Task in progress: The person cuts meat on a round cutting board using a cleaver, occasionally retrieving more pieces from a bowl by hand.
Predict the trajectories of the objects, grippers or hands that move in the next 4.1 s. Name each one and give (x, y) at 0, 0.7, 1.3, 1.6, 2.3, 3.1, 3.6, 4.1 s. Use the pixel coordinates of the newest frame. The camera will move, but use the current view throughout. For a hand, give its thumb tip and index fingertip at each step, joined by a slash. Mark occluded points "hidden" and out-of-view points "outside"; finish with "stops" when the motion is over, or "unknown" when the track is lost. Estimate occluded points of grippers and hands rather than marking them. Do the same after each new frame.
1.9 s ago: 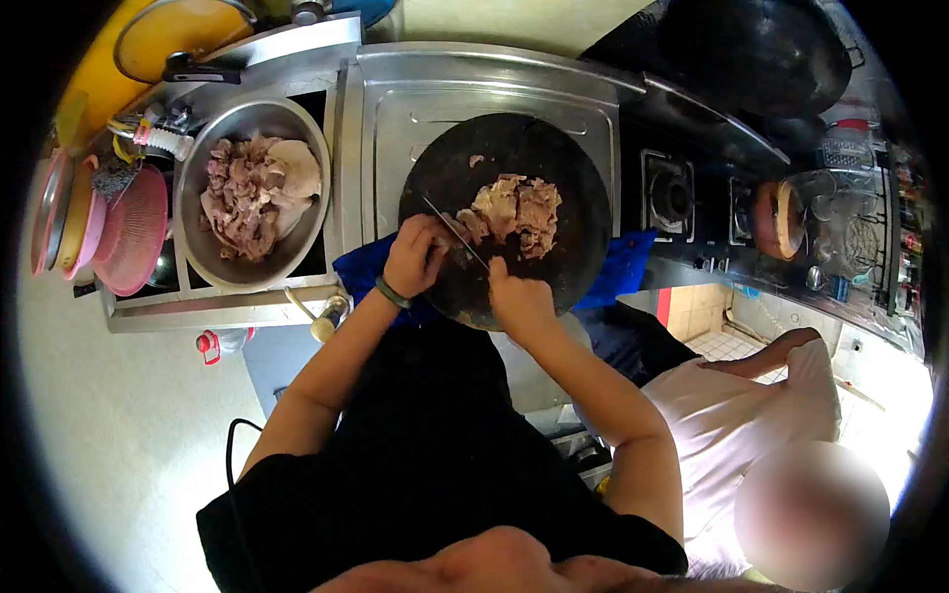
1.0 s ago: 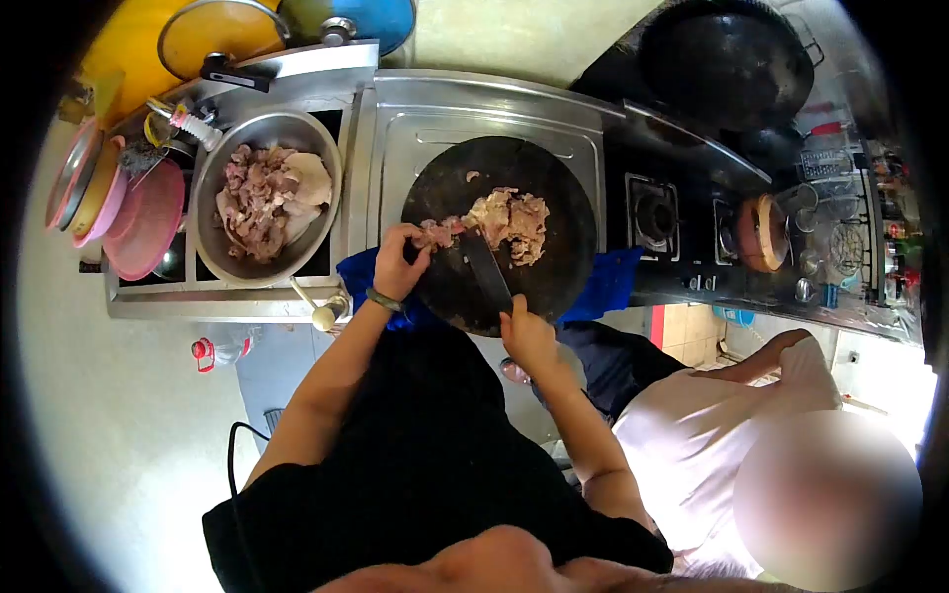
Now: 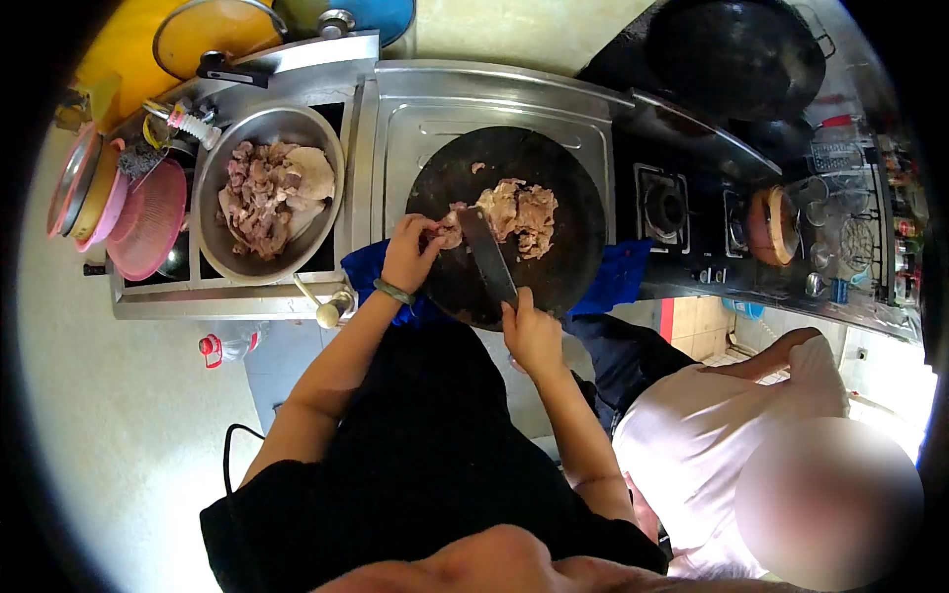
steel cleaver with black handle: (488, 256) (476, 248) (450, 211) (438, 213) (537, 285) (544, 280) (537, 282) (549, 295)
small pink chunk of meat: (449, 230) (445, 226) (448, 231) (449, 238) (486, 218) (472, 251) (256, 166) hidden
left hand: (439, 239)/(431, 226) (439, 241)/(433, 225) (439, 240)/(436, 227) (439, 251)/(435, 240) (499, 236)/(506, 188) (482, 252)/(484, 234) (267, 153)/(262, 146) (476, 225)/(511, 198)
right hand: (506, 306)/(519, 297) (492, 297)/(505, 282) (470, 266)/(485, 250) (466, 262)/(472, 246) (534, 325)/(537, 322) (537, 323)/(540, 318) (528, 328)/(528, 327) (534, 335)/(542, 330)

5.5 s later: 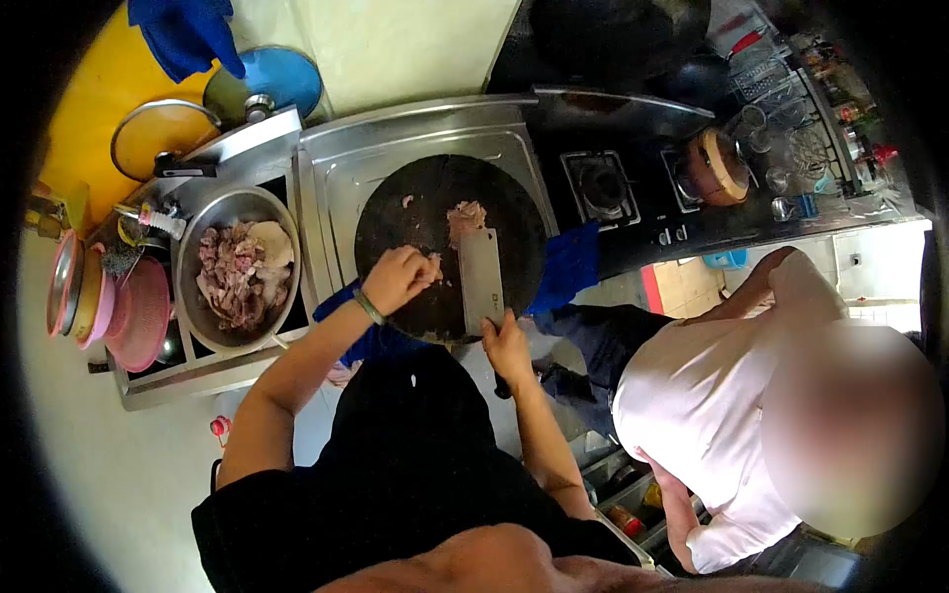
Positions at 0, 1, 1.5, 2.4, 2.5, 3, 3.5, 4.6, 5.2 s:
steel cleaver with black handle: (482, 282) (452, 304) (420, 239) (450, 296) (459, 304) (444, 300) (401, 254) (433, 285) (455, 279)
pale fatty piece of meat: (430, 270) (432, 281) (421, 281) (413, 279) (409, 280) (414, 278) stops
left hand: (424, 283)/(423, 272) (426, 301)/(428, 281) (425, 301)/(427, 281) (409, 294)/(407, 275) (405, 292)/(400, 273) (413, 298)/(415, 283) (412, 295)/(410, 277) (414, 298)/(415, 278) (413, 302)/(412, 291)
right hand: (484, 323)/(499, 311) (484, 345)/(483, 330) (437, 286)/(447, 269) (466, 340)/(478, 325) (478, 349)/(490, 328) (467, 344)/(476, 329) (431, 298)/(435, 280) (452, 326)/(463, 313) (470, 321)/(484, 309)

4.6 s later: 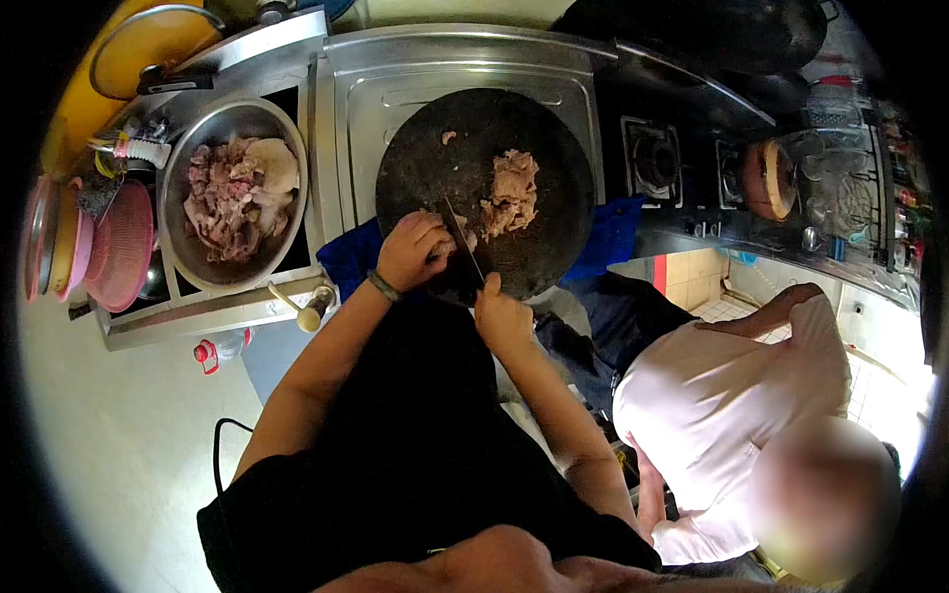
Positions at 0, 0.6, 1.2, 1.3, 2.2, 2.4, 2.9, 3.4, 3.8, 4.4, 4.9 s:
steel cleaver with black handle: (464, 242) (494, 243) (475, 273) (480, 274) (467, 273) (455, 265) (443, 249) (466, 267) (502, 265) (530, 264) (550, 278)
pale fatty piece of meat: (452, 234) (447, 232) (436, 244) (429, 246) (423, 236) (428, 238) (431, 239) (430, 246) (423, 249) (425, 218) (507, 227)
left hand: (441, 254)/(448, 234) (440, 261)/(443, 251) (428, 260)/(433, 245) (419, 262)/(424, 245) (420, 256)/(431, 250) (421, 257)/(430, 250) (424, 257)/(432, 251) (415, 263)/(423, 254) (407, 245)/(411, 232) (426, 239)/(416, 206) (517, 252)/(512, 205)
right hand: (480, 291)/(495, 279) (504, 294)/(522, 283) (502, 327)/(506, 304) (501, 323)/(511, 304) (493, 319)/(504, 311) (486, 307)/(496, 300) (486, 295)/(485, 274) (500, 313)/(511, 303) (510, 310)/(524, 298) (532, 306)/(537, 299) (542, 319)/(543, 322)

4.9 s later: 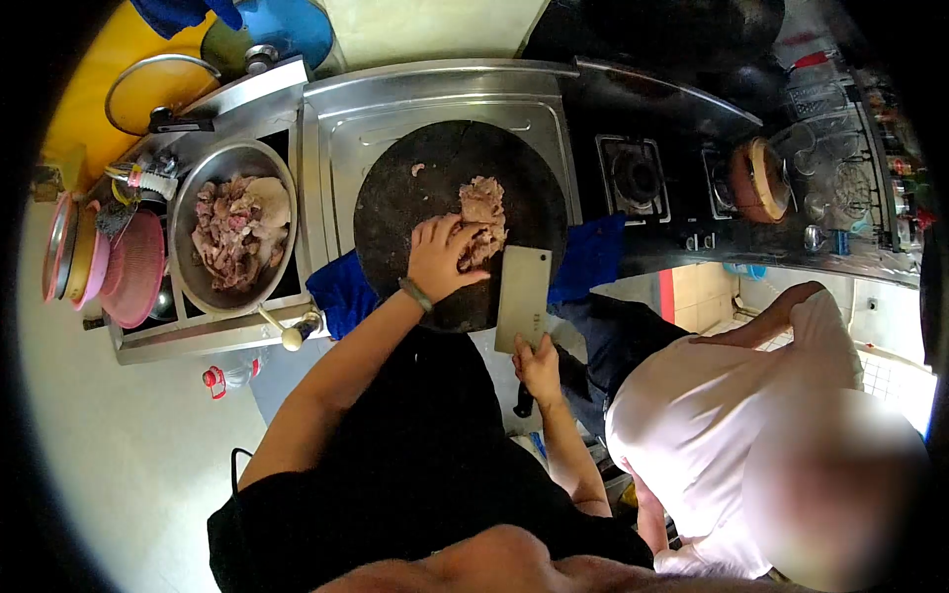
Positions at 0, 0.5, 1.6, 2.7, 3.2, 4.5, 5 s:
steel cleaver with black handle: (523, 299) (464, 295) (544, 311) (464, 267) (433, 246) (484, 279) (479, 288)
pale fatty piece of meat: (472, 249) (442, 238) (253, 259) hidden hidden hidden hidden
large ragged piece of meat: (482, 203) (482, 203) (480, 216) (392, 216) (380, 212) (382, 197) (382, 197)
small brownish scrap of meat: hidden hidden (490, 241) (442, 209) (439, 212) (438, 256) (437, 265)
left hand: (485, 273)/(475, 228) (450, 250)/(435, 239) (471, 232)/(477, 203) (388, 229)/(374, 212) (376, 220)/(362, 201) (428, 271)/(435, 252) (426, 281)/(426, 269)
right hand: (516, 340)/(520, 343) (467, 332)/(470, 326) (527, 352)/(529, 349) (481, 313)/(493, 297) (455, 299)/(467, 290) (498, 327)/(509, 313) (497, 337)/(503, 323)

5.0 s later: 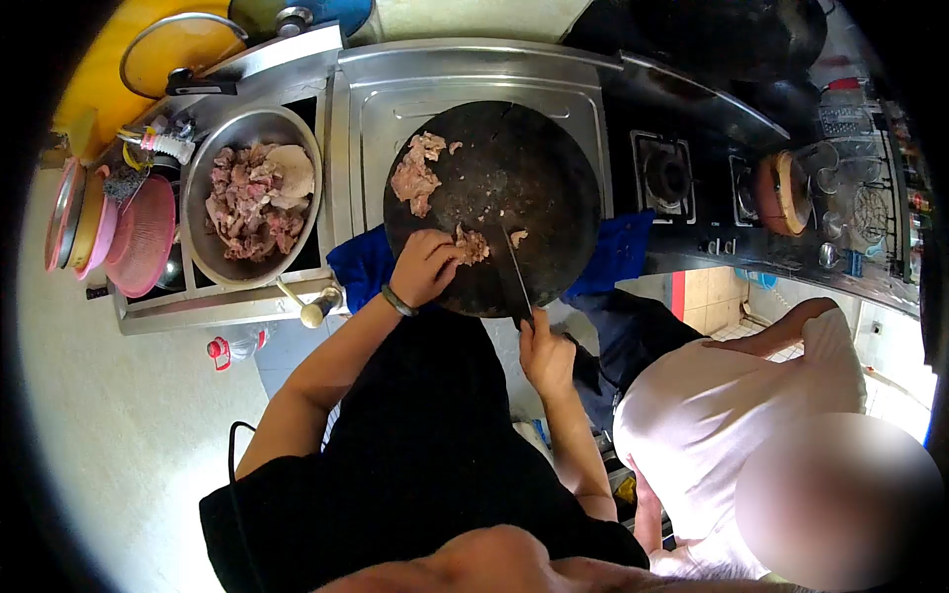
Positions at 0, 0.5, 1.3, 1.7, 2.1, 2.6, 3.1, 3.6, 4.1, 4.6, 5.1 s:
steel cleaver with black handle: (512, 274) (485, 277) (523, 296) (522, 278) (314, 221) (484, 215) (476, 240) (464, 240) (495, 241) (490, 256) (462, 221)
large ragged piece of meat: (417, 173) (417, 173) (417, 173) (417, 173) (417, 173) (420, 160) (444, 228) (448, 230) (436, 228) (451, 234) (454, 231)
small brownish scrap of meat: (470, 248) (473, 245) (462, 254) (506, 245) (257, 192) hidden hidden hidden hidden hidden hidden
left hand: (458, 264)/(460, 251) (465, 264)/(475, 252) (455, 272)/(459, 244) (522, 251)/(527, 227) (266, 185)/(259, 177) (428, 190)/(411, 155) (439, 252)/(452, 217) (451, 252)/(450, 227) (435, 248)/(441, 213) (445, 250)/(450, 235) (444, 249)/(448, 235)
right hand: (526, 326)/(534, 312) (513, 335)/(514, 313) (529, 341)/(540, 333) (520, 315)/(521, 313) (350, 267)/(355, 261) (495, 268)/(506, 256) (506, 291)/(507, 275) (491, 298)/(493, 286) (506, 297)/(518, 282) (504, 313)/(516, 300) (487, 280)/(495, 260)

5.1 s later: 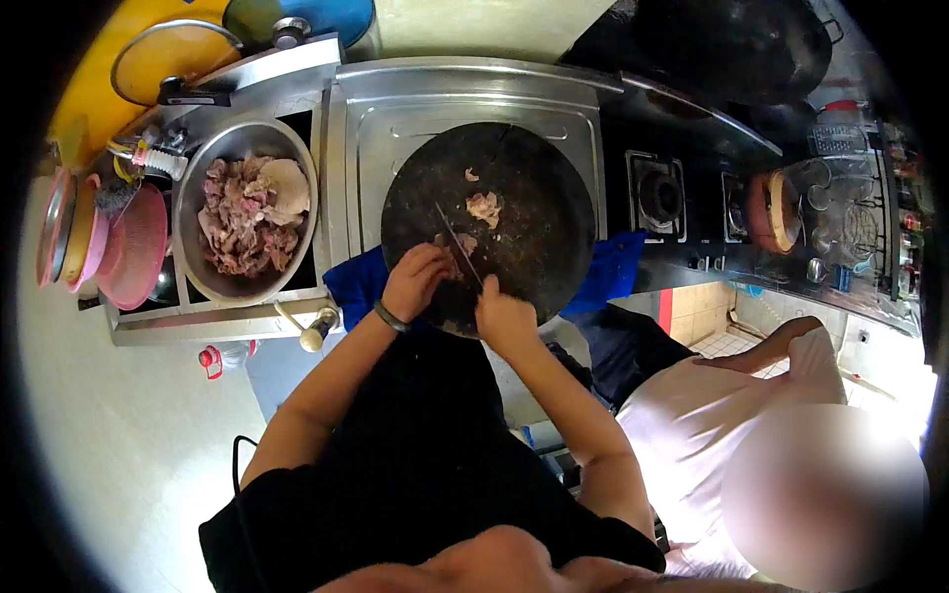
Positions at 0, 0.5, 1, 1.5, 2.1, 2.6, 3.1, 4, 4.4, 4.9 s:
steel cleaver with black handle: (460, 246) (444, 233) (505, 282) (474, 304) (438, 240) (434, 245) (492, 280) (464, 301) (458, 308) (434, 285)
large ragged piece of meat: (452, 256) (449, 247) (447, 267) (432, 272) (428, 267) (430, 270) (421, 249) (424, 273) (417, 280) (418, 291)
left hand: (442, 275)/(447, 262) (440, 271)/(443, 260) (440, 277)/(446, 260) (426, 266)/(415, 255) (429, 268)/(417, 255) (427, 271)/(417, 257) (430, 280)/(424, 260) (418, 286)/(415, 265) (422, 292)/(410, 269) (419, 301)/(412, 281)
right hand: (484, 306)/(492, 285) (471, 289)/(480, 271) (517, 330)/(531, 317) (490, 353)/(502, 333) (456, 304)/(468, 277) (463, 306)/(468, 282) (503, 324)/(520, 307) (485, 348)/(498, 335) (476, 355)/(489, 340) (450, 342)/(462, 327)

